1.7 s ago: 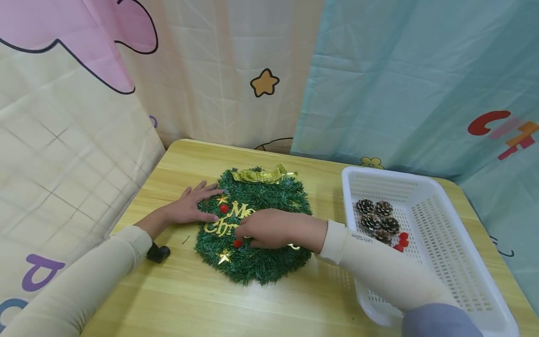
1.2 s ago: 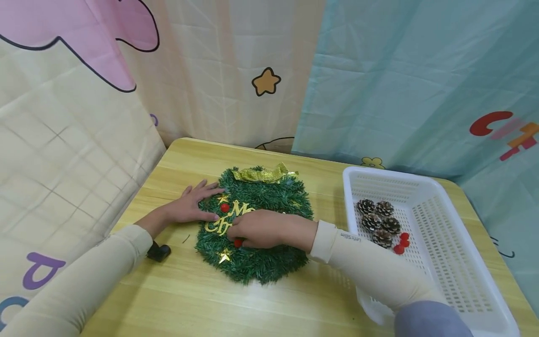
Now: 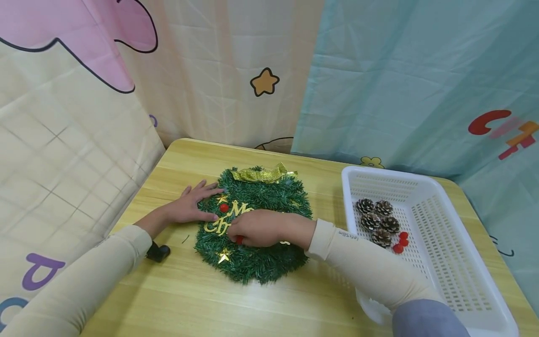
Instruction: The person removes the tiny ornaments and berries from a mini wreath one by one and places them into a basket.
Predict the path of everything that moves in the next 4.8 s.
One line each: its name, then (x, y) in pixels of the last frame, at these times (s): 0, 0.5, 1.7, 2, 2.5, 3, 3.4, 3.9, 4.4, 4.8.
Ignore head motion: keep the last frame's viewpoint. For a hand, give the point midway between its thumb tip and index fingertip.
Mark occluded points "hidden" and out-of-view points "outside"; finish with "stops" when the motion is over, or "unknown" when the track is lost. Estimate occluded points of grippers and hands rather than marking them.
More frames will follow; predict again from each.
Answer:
small red berry: (239, 241) (242, 239) (290, 202) (314, 192) (352, 191) (385, 202) (402, 211) (403, 222) (404, 228) (404, 228)
right hand: (237, 243) (238, 243) (289, 206) (311, 196) (349, 196) (384, 205) (400, 213) (403, 225) stops

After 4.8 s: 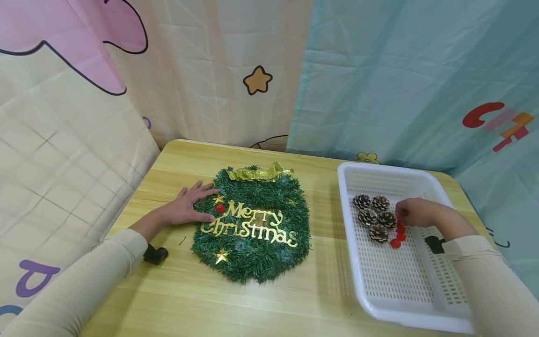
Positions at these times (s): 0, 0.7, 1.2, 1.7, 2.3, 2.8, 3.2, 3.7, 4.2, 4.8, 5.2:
right hand: (401, 223) (392, 211) (361, 203) (314, 203) (275, 199) (247, 203) (228, 206) (212, 210) stops

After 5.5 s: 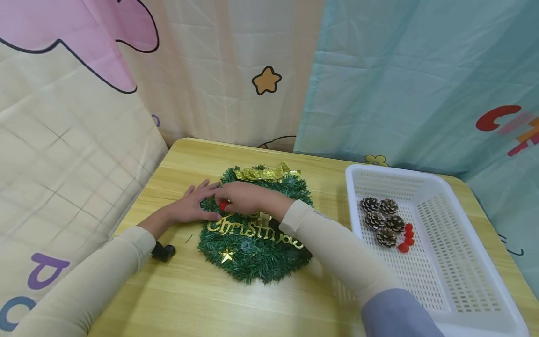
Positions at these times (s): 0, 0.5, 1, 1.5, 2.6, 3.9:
small red berry: (223, 205) (228, 212) (259, 203) (298, 199) (381, 186) hidden
right hand: (218, 210) (225, 217) (256, 209) (295, 206) (380, 189) unknown

